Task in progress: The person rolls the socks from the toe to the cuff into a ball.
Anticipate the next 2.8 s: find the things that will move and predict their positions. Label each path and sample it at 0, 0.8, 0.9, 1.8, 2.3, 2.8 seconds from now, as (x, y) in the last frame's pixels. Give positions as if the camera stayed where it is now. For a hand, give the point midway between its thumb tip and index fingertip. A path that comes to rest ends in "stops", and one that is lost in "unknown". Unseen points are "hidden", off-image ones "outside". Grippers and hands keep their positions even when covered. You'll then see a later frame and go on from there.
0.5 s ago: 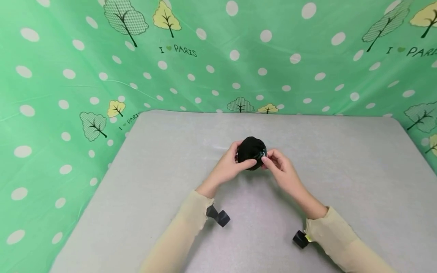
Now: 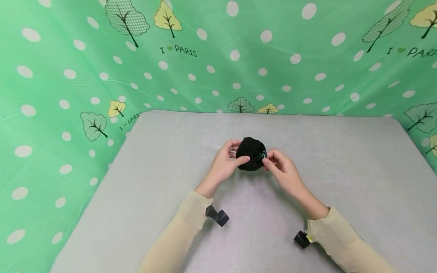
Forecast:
rolled black socks: (251, 154) (254, 155) (256, 152) (259, 153) (260, 143) (260, 150)
left hand: (244, 150) (248, 153) (248, 154) (254, 156) (255, 149) (251, 147)
right hand: (262, 161) (261, 159) (261, 158) (262, 147) (263, 136) (263, 141)

